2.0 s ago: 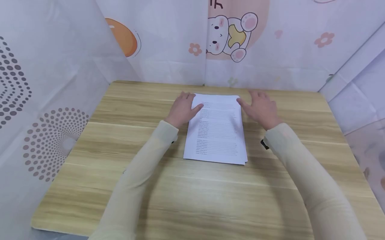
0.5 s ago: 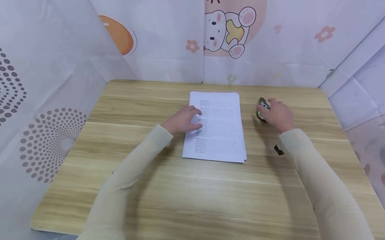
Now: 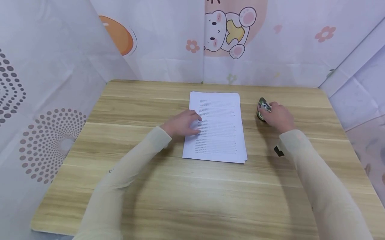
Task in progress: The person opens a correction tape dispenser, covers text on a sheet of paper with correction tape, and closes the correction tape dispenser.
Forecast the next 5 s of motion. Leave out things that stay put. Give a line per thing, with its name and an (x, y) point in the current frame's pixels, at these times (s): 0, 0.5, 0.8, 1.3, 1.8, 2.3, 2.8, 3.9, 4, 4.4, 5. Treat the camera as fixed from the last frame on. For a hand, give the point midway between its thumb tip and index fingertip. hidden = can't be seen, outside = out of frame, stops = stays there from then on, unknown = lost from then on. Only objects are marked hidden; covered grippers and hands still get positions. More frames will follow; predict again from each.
green and gray correction tape dispenser: (263, 108) (263, 108) (263, 108) (264, 109) (264, 108) (263, 106) (266, 105) (254, 109) (252, 109) (246, 110) (237, 112)
small dark correction tape cap: (262, 99) (261, 99) (261, 100) (265, 99) (265, 99) (261, 98) (260, 97) (242, 102) (240, 103) (233, 105) (224, 109)
left hand: (199, 127) (199, 132) (198, 133) (198, 133) (199, 133) (199, 133) (199, 133) (196, 123) (195, 122) (195, 120) (195, 117)
right hand: (266, 106) (267, 107) (268, 109) (266, 117) (266, 114) (269, 106) (271, 103) (259, 101) (257, 101) (251, 103) (242, 106)

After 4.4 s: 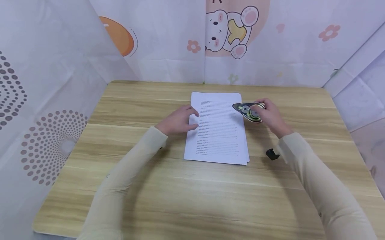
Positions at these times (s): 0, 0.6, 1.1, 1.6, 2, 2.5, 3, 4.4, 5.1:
green and gray correction tape dispenser: (248, 111) (239, 113) (233, 115) (230, 117) (226, 119) (222, 119) stops
small dark correction tape cap: (235, 106) (226, 109) (219, 112) (216, 116) (212, 118) (207, 118) stops
left hand: (196, 121) (196, 118) (197, 118) (200, 116) (201, 116) (204, 118) (206, 120) (207, 120) (205, 123)
right hand: (253, 104) (244, 107) (237, 109) (232, 111) (228, 113) (223, 113) stops

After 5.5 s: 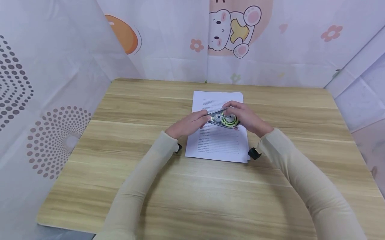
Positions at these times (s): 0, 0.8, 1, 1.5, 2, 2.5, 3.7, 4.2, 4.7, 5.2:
green and gray correction tape dispenser: (223, 118) (223, 116) (223, 116) (224, 118) (224, 117) (223, 118) (224, 117) (225, 117) (237, 112) (241, 112)
small dark correction tape cap: hidden hidden hidden hidden hidden hidden (208, 119) (207, 119) (193, 117) (178, 115)
left hand: (207, 120) (207, 120) (207, 120) (208, 122) (208, 122) (206, 125) (206, 118) (204, 117) (190, 115) (176, 112)
right hand: (223, 111) (223, 112) (223, 112) (220, 112) (221, 111) (219, 114) (221, 109) (223, 108) (236, 104) (241, 104)

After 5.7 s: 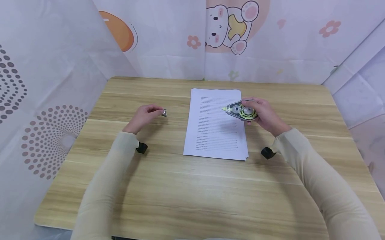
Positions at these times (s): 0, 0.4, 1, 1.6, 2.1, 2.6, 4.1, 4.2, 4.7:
small dark correction tape cap: (164, 113) (159, 113) (153, 114) (151, 117) (149, 117) (149, 117) hidden (148, 117) (148, 117)
left hand: (161, 110) (155, 111) (148, 112) (147, 114) (144, 115) (143, 115) (177, 108) (181, 110) (193, 122)

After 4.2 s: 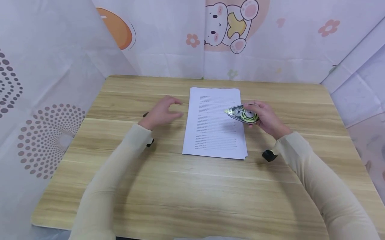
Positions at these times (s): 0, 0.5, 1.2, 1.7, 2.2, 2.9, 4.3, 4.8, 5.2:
green and gray correction tape dispenser: (242, 114) (243, 115) (243, 116) (241, 116) (237, 116) (232, 114) (227, 113) stops
left hand: (180, 109) (192, 121) (196, 130) stops
right hand: (242, 106) (243, 107) (243, 108) (241, 108) (236, 111) (230, 111) (224, 111) stops

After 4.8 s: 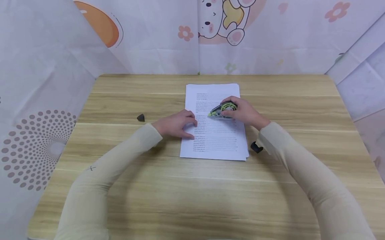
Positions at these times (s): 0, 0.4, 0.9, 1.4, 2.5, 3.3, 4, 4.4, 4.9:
green and gray correction tape dispenser: (223, 111) (223, 111) (223, 112) (222, 111) (220, 110) (218, 108) (212, 108) (210, 109) (209, 108)
right hand: (221, 108) (220, 109) (220, 109) (219, 109) (218, 108) (215, 107) (209, 108) stops

